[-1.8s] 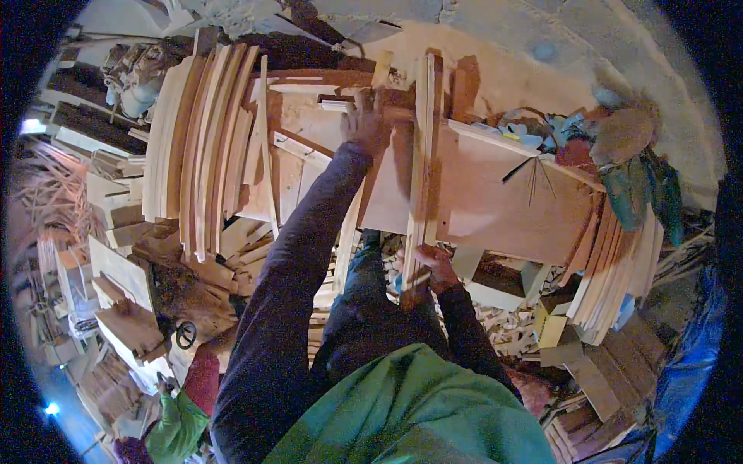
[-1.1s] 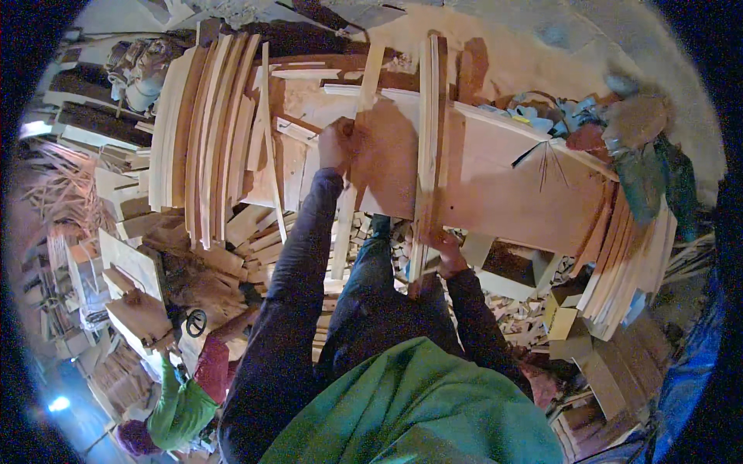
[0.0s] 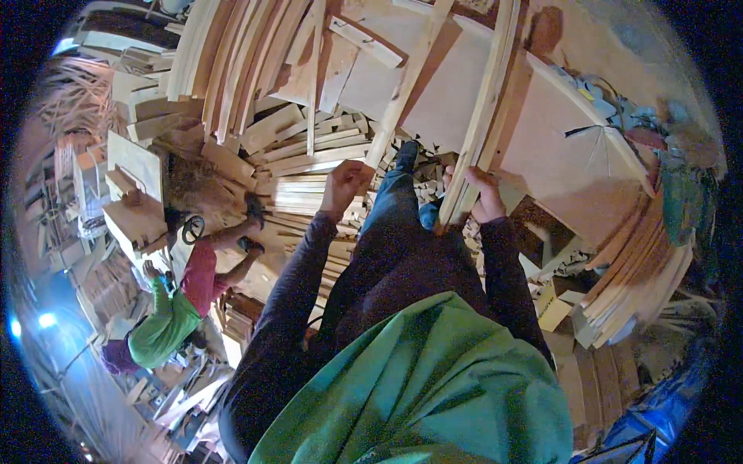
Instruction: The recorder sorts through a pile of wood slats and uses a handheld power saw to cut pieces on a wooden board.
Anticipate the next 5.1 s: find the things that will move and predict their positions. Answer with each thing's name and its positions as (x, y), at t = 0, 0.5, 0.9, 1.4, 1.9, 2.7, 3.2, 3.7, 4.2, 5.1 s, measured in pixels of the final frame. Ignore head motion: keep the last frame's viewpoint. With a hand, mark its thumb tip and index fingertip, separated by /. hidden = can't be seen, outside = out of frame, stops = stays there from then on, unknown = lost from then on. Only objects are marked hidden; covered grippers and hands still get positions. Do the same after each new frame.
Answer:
long thin wooden slat: (409, 79) (396, 100) (402, 85) (419, 88) (408, 105) (454, 75) (451, 101) stops
long thin wooden slat: (479, 104) (476, 115) (480, 108) (480, 104) (472, 115) (487, 98) (487, 123) (485, 119) (474, 106) (474, 113)
long pale wooden slat: (488, 107) (488, 112) (491, 107) (492, 105) (486, 113) (488, 98) (490, 118) (494, 113) (503, 113) (506, 115)
long light wooden slat: (498, 109) (497, 115) (501, 109) (503, 108) (497, 115) (496, 101) (498, 120) (506, 117) (521, 119) (522, 120)
left hand: (367, 174)/(364, 164) (371, 195)/(376, 185) (370, 182)/(383, 185) (388, 185)/(387, 182) (378, 190)/(382, 186) (392, 177)/(379, 171) (456, 219)/(447, 211) (456, 212)/(452, 201) (442, 198)/(441, 198) (464, 117)/(470, 85)
right hand: (471, 170)/(458, 166) (473, 170)/(462, 162) (472, 169)/(459, 165) (470, 168)/(459, 164) (471, 167)/(460, 163) (464, 164)/(453, 164) (481, 170)/(461, 166) (477, 172)/(472, 166) (492, 177)/(480, 170) (494, 182)/(482, 176)

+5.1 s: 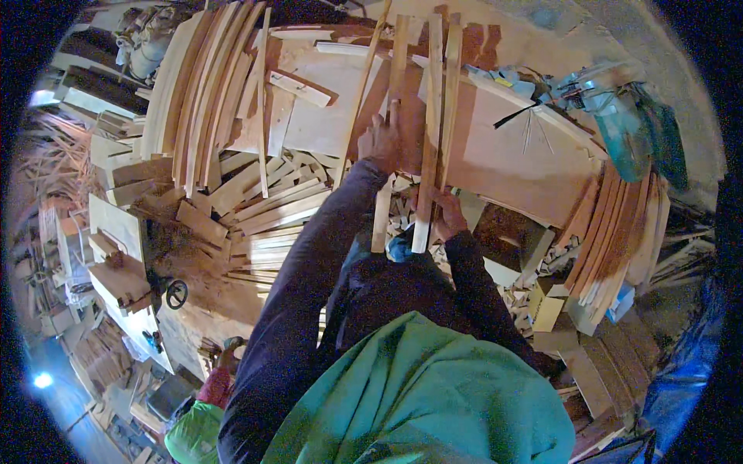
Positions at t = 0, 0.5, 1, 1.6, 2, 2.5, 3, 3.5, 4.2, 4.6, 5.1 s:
long pale wooden slat: (432, 125) (430, 126) (429, 128) (424, 132) (422, 128) (430, 134) (431, 124) (429, 147) (439, 133) (438, 133) (434, 129)
long light wooden slat: (448, 125) (447, 127) (446, 127) (437, 133) (451, 129) (453, 134) (455, 126) (451, 147) (453, 131) stops
left hand: (393, 137)/(392, 106) (390, 138)/(380, 122) (398, 129)/(387, 101) (415, 213)/(405, 205) (403, 208)/(393, 198) (418, 216)/(406, 205) (409, 219)/(409, 216) (412, 224)/(413, 225) (449, 83)/(443, 64) (448, 77)/(441, 50) (436, 162)/(431, 154)
right hand: (435, 188)/(424, 187) (435, 189)/(422, 187) (436, 186)/(419, 185) (423, 188)/(419, 186) (439, 190)/(436, 188) (443, 191)/(437, 191) (446, 192)/(439, 192) (445, 193)/(442, 193) (435, 214)/(436, 214) (437, 211)/(439, 215) (435, 212)/(432, 215)

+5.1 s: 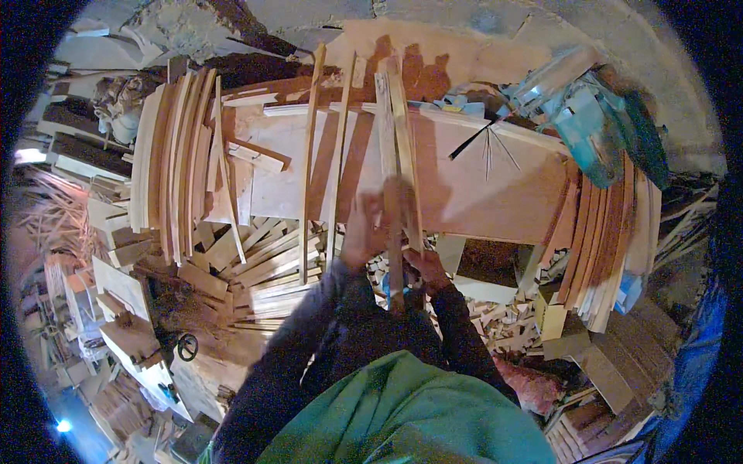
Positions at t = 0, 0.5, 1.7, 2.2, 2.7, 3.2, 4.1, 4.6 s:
long pale wooden slat: (389, 174) (371, 180) (373, 208) (377, 200) (378, 197) (379, 195) (374, 217) (376, 221)
long light wooden slat: (407, 168) (402, 167) (407, 191) (406, 185) (403, 186) (398, 185) (405, 199) (404, 201)
left hand: (392, 210)/(385, 203) (381, 279)/(379, 279) (366, 265)/(378, 253) (378, 257)/(386, 242) (380, 264)/(383, 262) (383, 280)/(372, 273) (370, 266)/(386, 262) (371, 267)/(389, 262)
right hand: (405, 255)/(404, 257) (401, 243)/(400, 246) (409, 240)/(406, 242) (409, 238)/(406, 238) (391, 240)/(394, 239) (383, 231)/(384, 234) (399, 232)/(393, 243) (401, 232)/(395, 242)

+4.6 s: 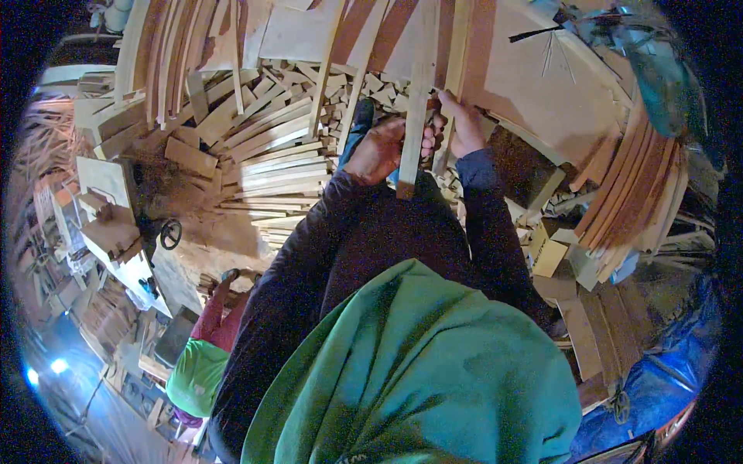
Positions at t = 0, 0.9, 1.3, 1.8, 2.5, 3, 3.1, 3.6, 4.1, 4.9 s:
long pale wooden slat: (420, 72) (424, 39) (417, 37) (417, 22) (414, 25) (410, 20) (410, 18) (415, 11) (415, 14) (416, 27)
long light wooden slat: (456, 60) (457, 41) (450, 43) (447, 38) (458, 41) (469, 29) (475, 19) outside outside (446, 38)
left hand: (404, 123)/(425, 123) (412, 115)/(405, 112) (404, 109)/(401, 106) (395, 107)/(396, 105) (394, 98)/(396, 96) (396, 98)/(399, 97) (398, 100)/(398, 98) (395, 99)/(396, 97) (396, 99)/(398, 97) (405, 105)/(399, 87)
right hand: (446, 93)/(435, 103) (460, 95)/(448, 97) (431, 103)/(446, 104) (434, 109)/(441, 112) (466, 98)/(440, 98) (461, 109)/(452, 108) (463, 112)/(455, 107) (454, 114)/(446, 108) (453, 118)/(445, 110) (444, 109)/(424, 103)

